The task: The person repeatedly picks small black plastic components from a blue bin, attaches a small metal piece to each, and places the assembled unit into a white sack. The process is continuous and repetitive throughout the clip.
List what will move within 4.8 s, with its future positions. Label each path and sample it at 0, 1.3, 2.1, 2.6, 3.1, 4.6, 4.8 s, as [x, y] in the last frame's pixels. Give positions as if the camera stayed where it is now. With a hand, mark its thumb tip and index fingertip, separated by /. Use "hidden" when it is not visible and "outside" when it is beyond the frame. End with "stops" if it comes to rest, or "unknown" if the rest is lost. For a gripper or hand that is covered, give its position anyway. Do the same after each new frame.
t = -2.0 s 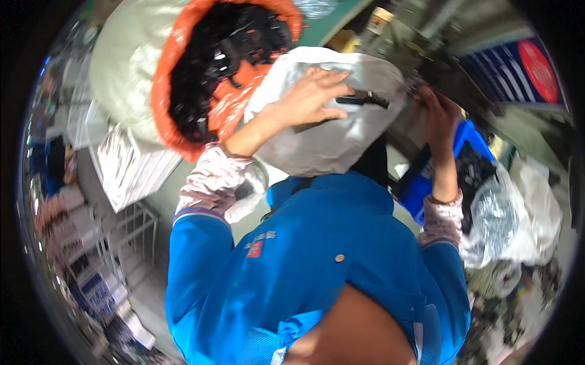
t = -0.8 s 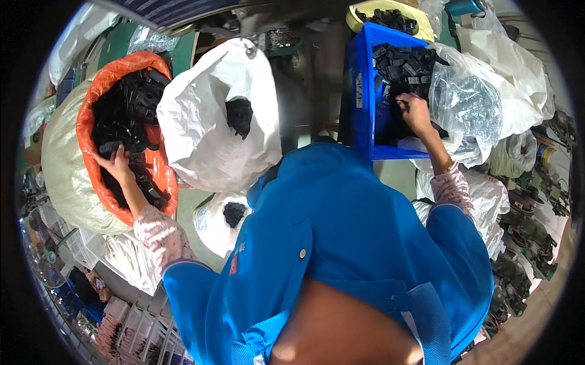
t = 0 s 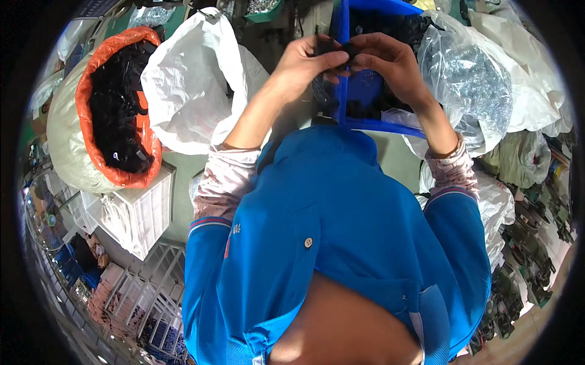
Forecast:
long curved black strap: [322, 62] [262, 111] [267, 129] [271, 129] [266, 110] [239, 74] [241, 66]
short black strap tab: [347, 53] [260, 88] [262, 109] [269, 105] [264, 88] [272, 57] [275, 55]
small metal buckle: hidden hidden [378, 74] [387, 83] [388, 77] [258, 59] [261, 59]
left hand: [340, 59]/[338, 49] [249, 87]/[246, 80] [255, 111]/[251, 106] [258, 105]/[258, 99] [256, 91]/[253, 82] [256, 70]/[248, 62] [260, 66]/[254, 62]
right hand: [361, 59]/[355, 43] [382, 80]/[377, 70] [383, 76]/[378, 67] [395, 87]/[390, 77] [393, 80]/[390, 70] [286, 55]/[280, 49] [289, 55]/[283, 44]

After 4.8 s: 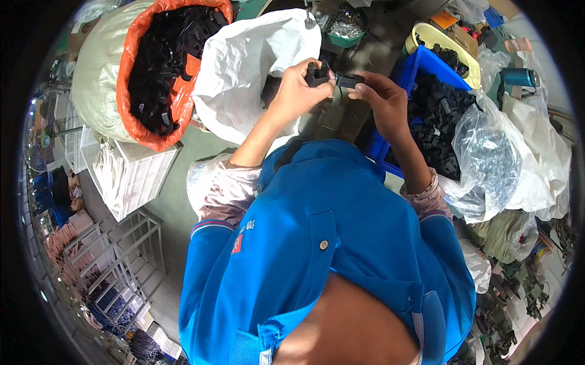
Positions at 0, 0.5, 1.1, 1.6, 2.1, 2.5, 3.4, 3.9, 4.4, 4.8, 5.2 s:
long curved black strap: [314, 78] [326, 90] [333, 115] [341, 106] [367, 87] [336, 95] [297, 66] [290, 37] [291, 20] [291, 21] [304, 29]
short black strap tab: [347, 82] [363, 77] [369, 83] [362, 91] [378, 85] [350, 84] [316, 60] [309, 35] [315, 25] [317, 27] [330, 34]
small metal buckle: [334, 79] [353, 77] [358, 90] [361, 89] hidden hidden hidden hidden hidden hidden hidden
black strap end piece: hidden hidden hidden hidden hidden [450, 61] [341, 52] [330, 36] [336, 26] [337, 30] [351, 38]
left hand: [331, 86]/[326, 80] [340, 83]/[343, 72] [350, 109]/[357, 97] [356, 107]/[355, 93] [372, 96]/[362, 88] [349, 100]/[335, 104] [309, 79]/[290, 79] [297, 49]/[301, 34] [305, 36]/[310, 20] [294, 35]/[292, 26] [296, 35]/[293, 25]
right hand: [360, 87]/[356, 75] [378, 78]/[369, 71] [381, 79]/[373, 72] [374, 87]/[370, 83] [391, 92]/[383, 82] [450, 58]/[456, 57] [339, 62]/[335, 48] [324, 45]/[326, 30] [327, 34]/[332, 23] [354, 31]/[349, 24] [359, 49]/[358, 40]

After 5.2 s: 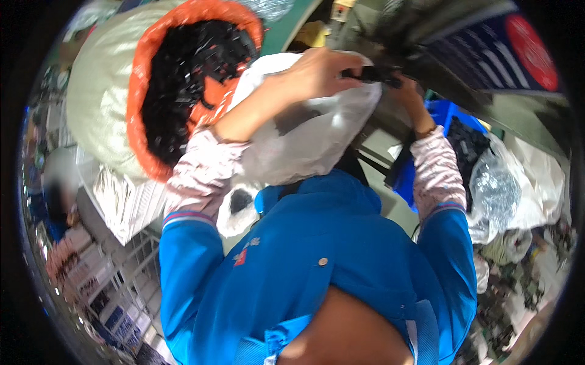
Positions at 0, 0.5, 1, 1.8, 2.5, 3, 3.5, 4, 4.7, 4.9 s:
long curved black strap: [356, 73] [281, 122] hidden hidden hidden hidden hidden hidden hidden hidden
long curved black strap: hidden hidden hidden [125, 103] [416, 140] [419, 142] [412, 146] [401, 149] [394, 138] [388, 133]
short black strap tab: hidden hidden hidden [449, 168] [430, 157] [431, 152] [426, 152] [419, 152] [418, 142] [417, 136]
small metal buckle: hidden hidden hidden hidden hidden hidden [443, 155] [420, 151] [409, 138] [408, 134]
left hand: [359, 88]/[354, 74] [226, 88]/[228, 78] [186, 96]/[190, 89] [121, 98]/[120, 107] [430, 155]/[431, 143] [433, 154]/[434, 145] [425, 163]/[425, 148] [418, 157]/[417, 142] [407, 142]/[405, 138] [409, 137]/[404, 134]
right hand: [387, 82]/[386, 73] [407, 75]/[407, 67] [395, 81]/[392, 74] [445, 160]/[445, 158] [436, 164]/[432, 156] [421, 157]/[419, 153] [445, 160]/[443, 150] [430, 155]/[427, 148] [428, 147]/[422, 135] [426, 141]/[420, 129]

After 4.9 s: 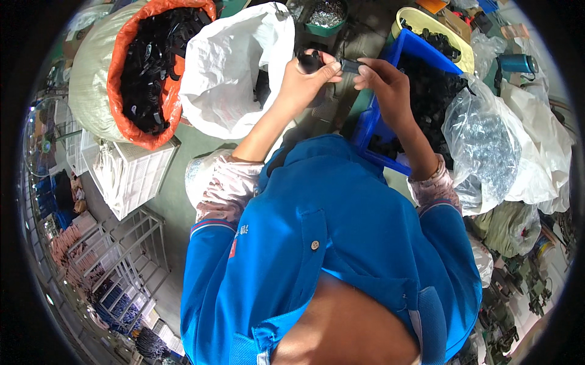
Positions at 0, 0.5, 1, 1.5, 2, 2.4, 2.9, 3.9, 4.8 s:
long curved black strap: [311, 66] [308, 82] [319, 104] [325, 102] [335, 76] [329, 80] [312, 72] [273, 50] [281, 21]
short black strap tab: [351, 67] [370, 56] [358, 61] [348, 73] [353, 63] [343, 69] [324, 61] [288, 40] [294, 17]
small metal buckle: [339, 66] [360, 57] [348, 69] [346, 75] hidden hidden hidden hidden hidden
black strap end piece: hidden hidden hidden hidden hidden hidden [437, 26] [311, 35] [314, 18]
left hand: [337, 66]/[334, 66] [327, 73]/[322, 68] [338, 97]/[340, 76] [340, 96]/[344, 79] [347, 81]/[333, 70] [337, 90]/[324, 92] [320, 77]/[306, 85] [278, 57]/[262, 57] [279, 30]/[289, 9]
right hand: [364, 70]/[359, 62] [386, 57]/[375, 50] [373, 54]/[365, 52] [358, 66]/[353, 60] [366, 74]/[359, 66] [448, 25]/[452, 28] [446, 32]/[443, 24] [314, 42]/[309, 32] [309, 23]/[310, 18]

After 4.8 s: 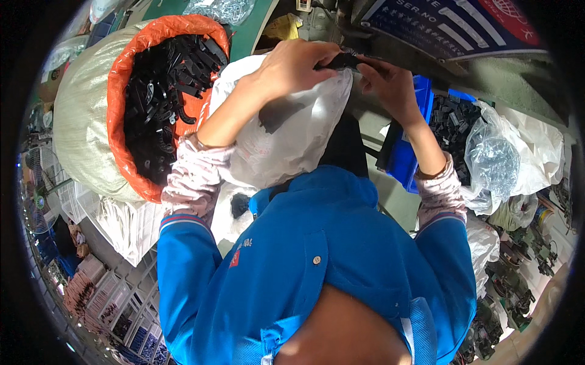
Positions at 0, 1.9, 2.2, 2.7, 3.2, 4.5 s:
long curved black strap: hidden [157, 107] [114, 153] [171, 172] [347, 153] [408, 132]
left hand: [330, 76]/[339, 51] [160, 112]/[159, 102] [121, 145]/[120, 142] [159, 170]/[159, 166] [349, 171]/[349, 154] [425, 145]/[423, 126]
right hand: [360, 69]/[357, 61] [375, 50]/[371, 47] [352, 34]/[351, 35] [340, 57]/[339, 50] [361, 149]/[359, 129] [441, 147]/[439, 136]

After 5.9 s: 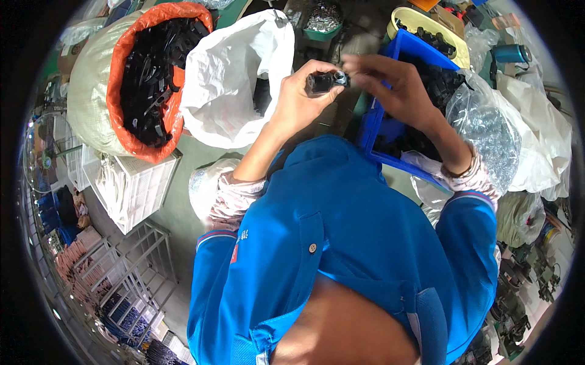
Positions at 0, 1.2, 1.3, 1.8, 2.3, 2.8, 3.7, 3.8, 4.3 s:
long curved black strap: [317, 84] [312, 85] [311, 93] [325, 112] [332, 108] [345, 79] [305, 59] [293, 58] [270, 55]
short black strap tab: [339, 79] [353, 89] [356, 88] [367, 78] [356, 87] [356, 70] [320, 49] [308, 49] [283, 45]
small metal buckle: [341, 78] [342, 86] [345, 86] [355, 86] [355, 85] hidden hidden hidden hidden
black strap end piece: hidden hidden hidden hidden hidden hidden [341, 43] [331, 43] [307, 38]
left hand: [342, 91]/[337, 73] [336, 91]/[332, 80] [332, 87]/[329, 77] [344, 110]/[350, 93] [352, 107]/[354, 93] [351, 80]/[340, 81] [313, 67]/[295, 71] [304, 68]/[287, 72] [276, 59]/[271, 52]
right hand: [361, 77]/[349, 64] [366, 92]/[358, 85] [370, 89]/[360, 83] [380, 76]/[371, 68] [367, 84]/[362, 78] [412, 42]/[404, 35] [354, 41]/[341, 34] [341, 45]/[332, 36] [309, 43]/[304, 33]

